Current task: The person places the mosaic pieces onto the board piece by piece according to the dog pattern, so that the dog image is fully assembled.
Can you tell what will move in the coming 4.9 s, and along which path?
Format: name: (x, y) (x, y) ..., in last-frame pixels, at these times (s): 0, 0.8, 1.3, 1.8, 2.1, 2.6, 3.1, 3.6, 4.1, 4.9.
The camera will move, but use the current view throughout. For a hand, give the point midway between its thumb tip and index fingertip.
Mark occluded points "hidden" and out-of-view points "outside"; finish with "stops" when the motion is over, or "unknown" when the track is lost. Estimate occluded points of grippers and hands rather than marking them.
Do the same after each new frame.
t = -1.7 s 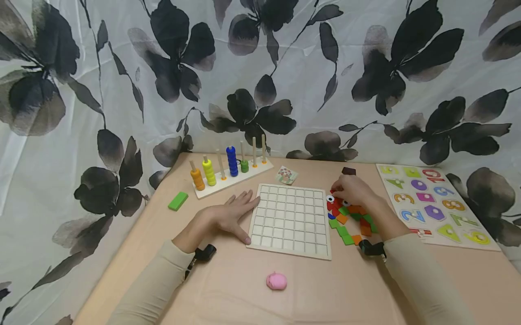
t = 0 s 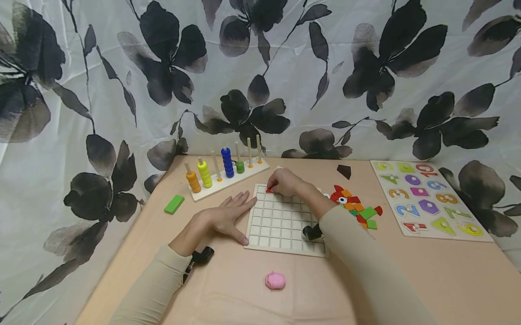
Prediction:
orange square mosaic tile: (346, 193) (346, 193) (346, 193) (345, 193) (336, 185) (282, 181) (278, 190) stops
right hand: (268, 191) (331, 175) (344, 192) (344, 191) (334, 185) (282, 180) (274, 189) (274, 190) (299, 179) (336, 188)

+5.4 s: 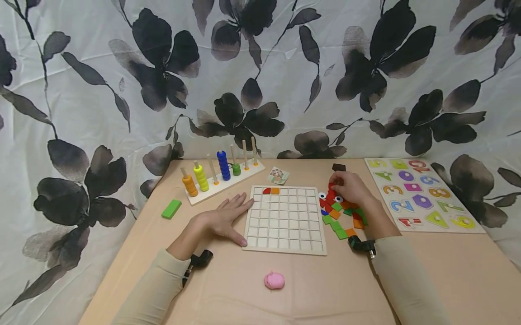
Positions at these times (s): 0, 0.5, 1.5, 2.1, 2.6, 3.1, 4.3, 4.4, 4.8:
red rounded mosaic tile: (332, 185) (300, 178) (282, 191) stops
red rounded mosaic tile: (349, 198) (349, 198) (349, 198) (349, 198) (349, 198) (347, 198) (280, 188) (271, 189) (257, 196)
right hand: (330, 186) (299, 176) (279, 191) (284, 188) (332, 184) (349, 196) (279, 189) (269, 189) (255, 196)

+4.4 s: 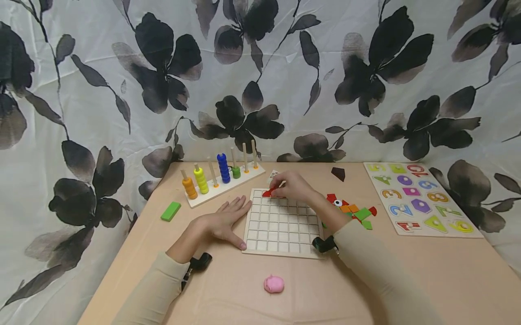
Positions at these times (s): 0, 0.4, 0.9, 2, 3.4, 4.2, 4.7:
red rounded mosaic tile: (271, 191) (257, 199) stops
eye mosaic tile: (322, 199) (322, 199) (322, 199) (320, 194) (277, 192) (266, 199) (266, 199)
right hand: (270, 192) (255, 199) (255, 202) (318, 194) (276, 190) (264, 198) (273, 190)

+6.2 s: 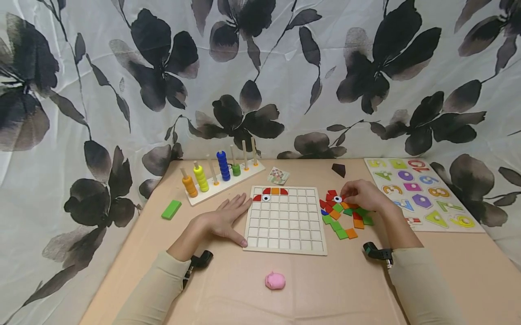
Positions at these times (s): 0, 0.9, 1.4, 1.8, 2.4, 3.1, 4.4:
red triangle mosaic tile: (344, 197) (286, 187) (274, 198) stops
eye mosaic tile: (337, 199) (337, 199) (337, 199) (337, 199) (336, 198) (335, 198) (313, 186)
right hand: (343, 199) (285, 188) (273, 199) (273, 200) (288, 186) (334, 199) (313, 186)

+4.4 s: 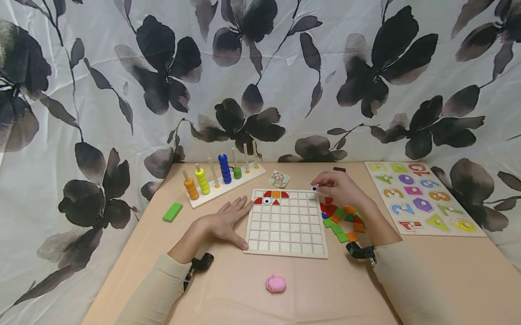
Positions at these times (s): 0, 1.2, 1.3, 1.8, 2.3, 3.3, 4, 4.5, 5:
eye mosaic tile: (314, 188) (284, 201) stops
red rounded mosaic tile: (333, 195) (333, 195) (333, 195) (332, 194) (332, 194) (302, 190) (293, 201) stops
right hand: (314, 188) (282, 201) (282, 201) (307, 186) (331, 192) (302, 191) (291, 206) (289, 205) (294, 204)

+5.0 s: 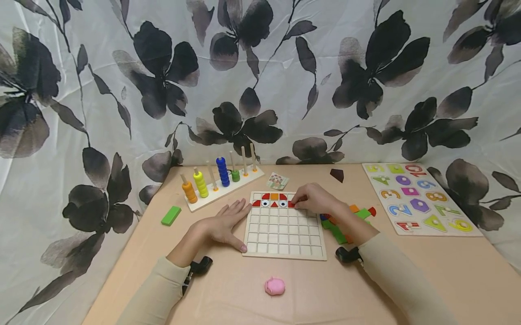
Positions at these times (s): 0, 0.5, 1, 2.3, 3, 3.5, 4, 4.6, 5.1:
green square mosaic tile: (363, 214) (363, 214) (362, 212) (295, 195) (256, 208) stops
right hand: (293, 205) (344, 195) (363, 213) (294, 194) (254, 207) (253, 209) (257, 207) (313, 195) (327, 209)

